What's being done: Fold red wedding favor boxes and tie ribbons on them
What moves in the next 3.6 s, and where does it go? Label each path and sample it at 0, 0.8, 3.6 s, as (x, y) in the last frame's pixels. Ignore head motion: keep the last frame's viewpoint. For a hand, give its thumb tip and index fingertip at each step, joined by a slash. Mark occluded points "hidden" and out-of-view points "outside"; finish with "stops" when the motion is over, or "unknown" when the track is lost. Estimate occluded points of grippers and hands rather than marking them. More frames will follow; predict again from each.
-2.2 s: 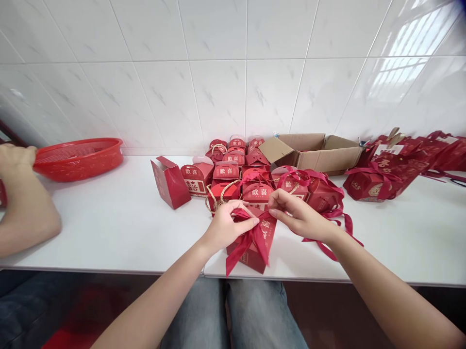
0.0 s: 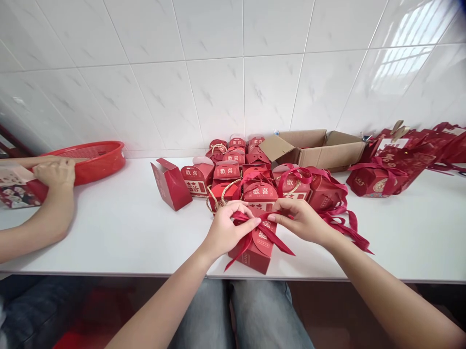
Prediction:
red favor box with ribbon bow: (252, 244) (253, 244) (457, 222)
left hand: (259, 219)/(250, 224) (256, 210)/(252, 221) (209, 233)/(207, 223)
right hand: (267, 215)/(277, 222) (290, 208)/(279, 201) unknown

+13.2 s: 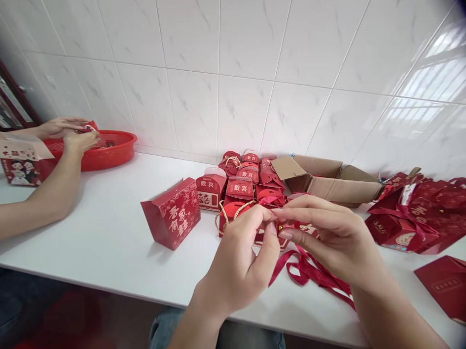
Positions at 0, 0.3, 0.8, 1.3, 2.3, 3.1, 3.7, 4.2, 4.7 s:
red floral favor box with gold characters: (173, 213) (173, 213) (173, 213) (173, 213) (253, 258) (276, 252) (276, 247) (278, 244) (281, 229)
short red ribbon handle with gold tips: (285, 227) (283, 232) (289, 253) (271, 238) (304, 261) (283, 250) (280, 245) (279, 239) (270, 225)
left hand: (273, 226)/(274, 243) (276, 228)/(280, 243) (291, 242)/(295, 267) (249, 208)/(249, 223) (240, 219)/(192, 182) (259, 211)/(253, 211) (266, 215)/(259, 222) (270, 228)/(267, 227) (269, 232)/(258, 219)
right hand: (285, 234)/(272, 218) (290, 236)/(284, 242) (308, 251)/(301, 271) (294, 237)/(294, 251) (312, 245)/(319, 252) (298, 219)/(306, 218) (280, 222)/(281, 223) (285, 221)/(295, 208) (287, 229)/(312, 219)

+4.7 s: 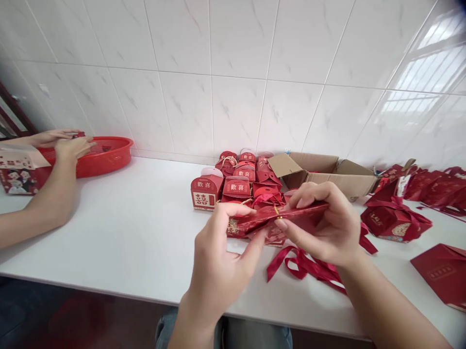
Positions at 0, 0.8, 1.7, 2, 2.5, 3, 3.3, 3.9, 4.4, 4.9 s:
red floral favor box with gold characters: (275, 225) (278, 247) (279, 243) (280, 241) (287, 234) (289, 227) (290, 225) (288, 220) (284, 221) (284, 223)
short red ribbon handle with gold tips: (262, 222) (247, 258) (257, 240) (257, 242) (259, 251) (264, 256) (267, 253) (280, 287) (282, 268) (288, 275)
left hand: (262, 228)/(250, 216) (238, 239)/(224, 217) (245, 217)/(255, 212) (245, 217)/(253, 211) (270, 234)/(274, 231) (275, 240)/(284, 238) (278, 239)/(286, 238) (270, 247)/(291, 262) (262, 241)/(277, 245) (263, 241)/(263, 229)
right hand: (280, 224)/(301, 214) (284, 275)/(299, 275) (284, 276)/(297, 280) (286, 269)/(299, 271) (287, 250)/(300, 255) (289, 246)/(300, 250) (290, 246)/(302, 249) (299, 248)/(306, 257) (298, 238)/(276, 239) (300, 241)/(273, 247)

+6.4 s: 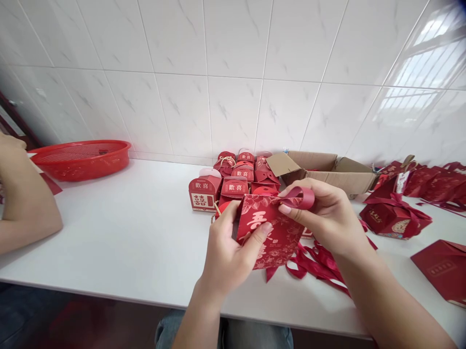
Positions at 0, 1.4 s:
red floral favor box with gold characters: (269, 231) (395, 192)
short red ribbon handle with gold tips: (300, 198) (412, 173)
left hand: (268, 221)/(261, 211) (260, 218)/(237, 191)

